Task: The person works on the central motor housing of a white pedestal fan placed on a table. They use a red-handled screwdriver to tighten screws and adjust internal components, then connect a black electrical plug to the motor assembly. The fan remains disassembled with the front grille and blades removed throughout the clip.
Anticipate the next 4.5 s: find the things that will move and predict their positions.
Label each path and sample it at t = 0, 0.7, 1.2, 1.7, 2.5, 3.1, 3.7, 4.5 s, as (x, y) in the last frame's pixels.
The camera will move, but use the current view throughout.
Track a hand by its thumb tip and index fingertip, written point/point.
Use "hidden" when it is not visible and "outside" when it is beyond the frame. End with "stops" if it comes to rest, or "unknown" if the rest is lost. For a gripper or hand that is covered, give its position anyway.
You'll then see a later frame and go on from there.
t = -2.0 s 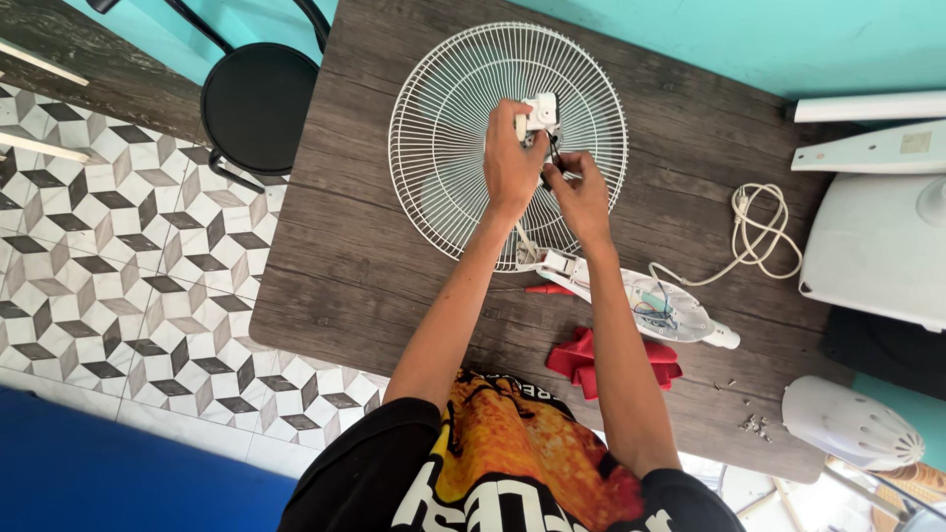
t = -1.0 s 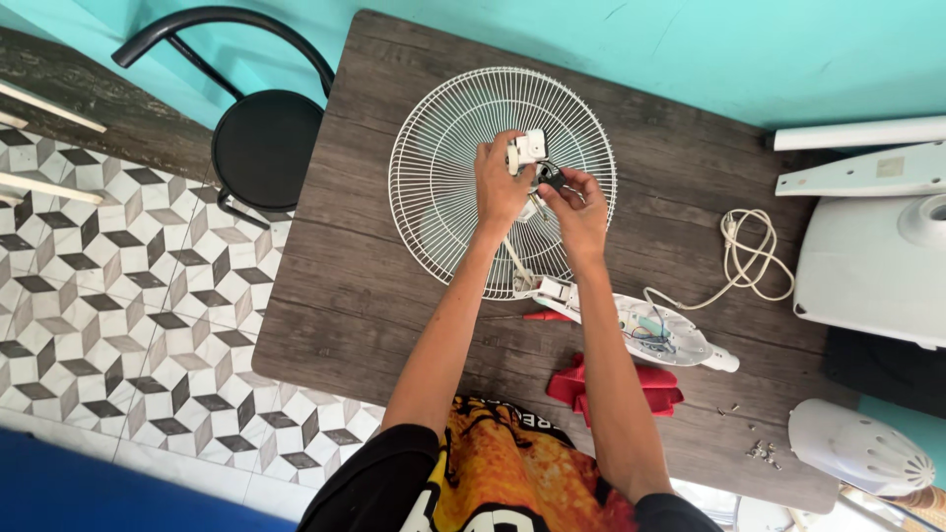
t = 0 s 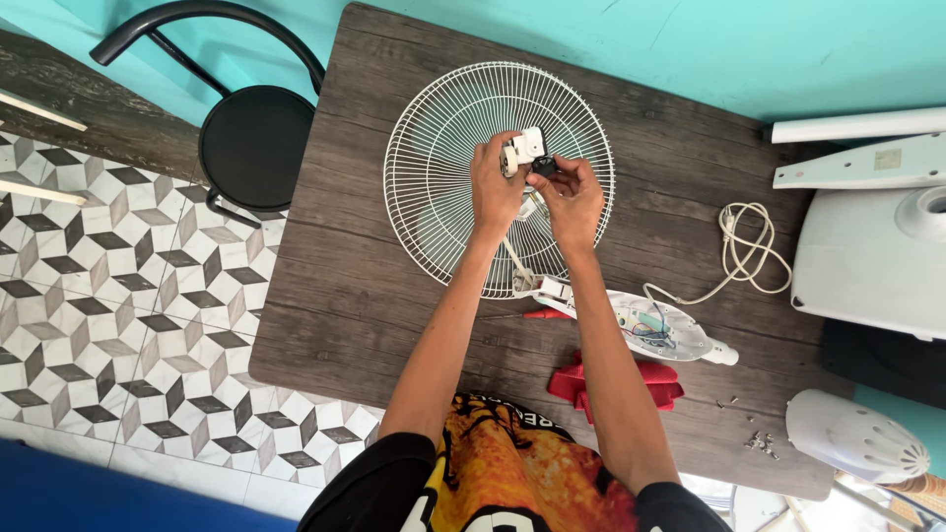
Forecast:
white fan motor assembly with wire grille: (523, 151) (522, 151) (532, 158) (534, 160) (506, 161) (509, 158) (508, 140) (507, 138)
small black electrical component: (544, 166) (542, 164) (550, 173) (547, 174) (515, 160) (525, 163) (527, 153) (518, 151)
small metal screw: hidden hidden hidden hidden (729, 411) (646, 300) (531, 144) (527, 143)
left hand: (529, 166)/(520, 136) (526, 167)/(518, 134) (535, 175)/(523, 141) (536, 174)/(521, 146) (509, 164)/(488, 145) (515, 167)/(492, 141) (517, 159)/(491, 130) (528, 175)/(502, 109)
right hand: (529, 174)/(551, 160) (528, 176)/(550, 161) (533, 182)/(555, 167) (588, 245)/(617, 236) (722, 411)/(732, 414) (646, 327)/(650, 325) (532, 151)/(539, 149) (527, 150)/(534, 150)

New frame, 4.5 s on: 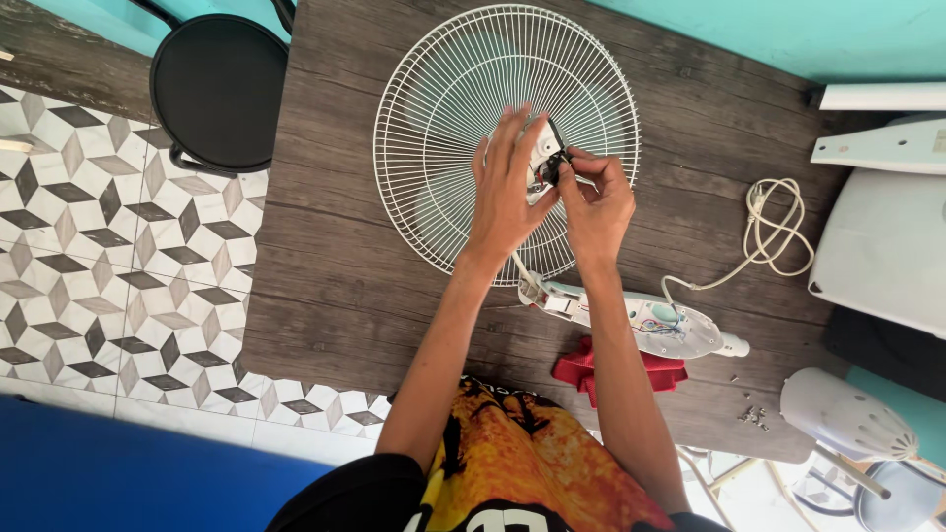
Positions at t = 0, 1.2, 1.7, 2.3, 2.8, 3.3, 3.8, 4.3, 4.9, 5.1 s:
white fan motor assembly with wire grille: (542, 152) (531, 148) (531, 154) (528, 156) (524, 152) (520, 153) (524, 149) (531, 152) stops
left hand: (564, 193)/(539, 120) (556, 195)/(556, 155) (563, 198)/(555, 160) (558, 204)/(555, 157) (562, 200)/(516, 133) (555, 200)/(545, 174) (555, 203)/(549, 187) (543, 199)/(526, 128) stops
right hand: (565, 166)/(574, 166) (566, 168)/(575, 164) (576, 158)/(582, 152) (565, 168)/(563, 156) (566, 174)/(561, 161) (565, 178)/(564, 168) (564, 185)/(560, 175) (555, 173)/(561, 156) stops

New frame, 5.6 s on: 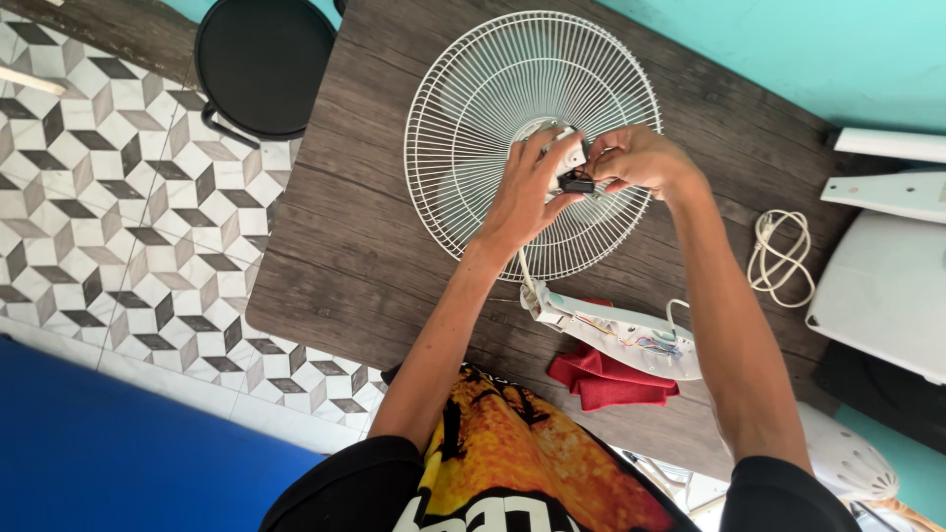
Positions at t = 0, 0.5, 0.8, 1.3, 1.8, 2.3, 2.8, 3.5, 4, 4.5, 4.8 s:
red-handled screwdriver: (594, 301) (594, 301) (594, 301) (594, 301) (594, 301) (594, 301) (594, 301) (594, 301) (503, 309) (528, 342) (522, 322)
left hand: (581, 204)/(579, 137) (576, 198)/(586, 129) (576, 200)/(583, 132) (577, 199)/(584, 152) (577, 191)/(577, 176) (576, 189)/(578, 166) (574, 187)/(578, 168) (576, 183)/(575, 168) stops
right hand: (589, 175)/(588, 168) (585, 168)/(588, 162) (586, 167)/(585, 161) (583, 171)/(586, 171) (587, 169)/(589, 167) (589, 165)/(590, 165) (587, 161)/(588, 166) (587, 272)/(588, 272) (500, 326)/(495, 306) (491, 346)/(491, 333) (498, 354)/(508, 325)

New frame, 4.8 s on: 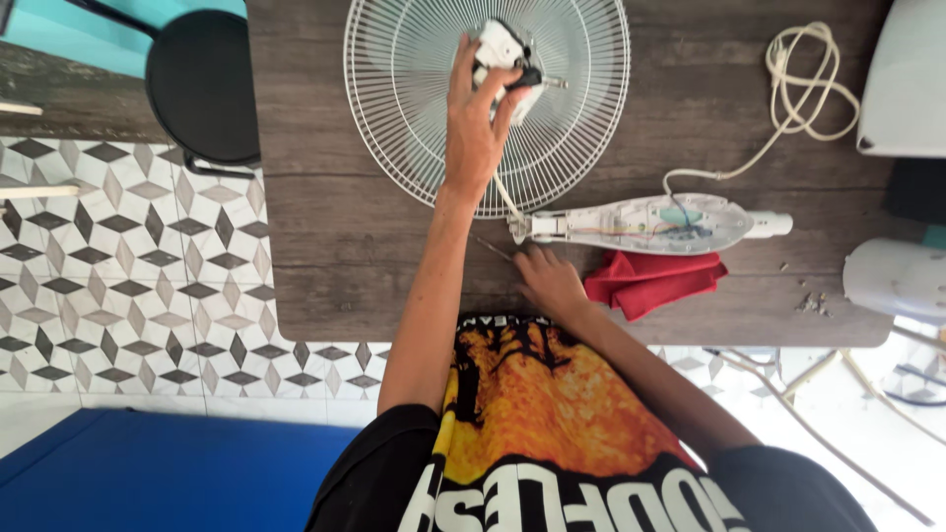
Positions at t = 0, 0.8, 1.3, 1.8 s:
red-handled screwdriver: (506, 256) (760, 43) outside outside
right hand: (522, 288)/(521, 258) (843, 197)/(869, 158) (934, 23)/(872, 58) (873, 1)/(790, 69)

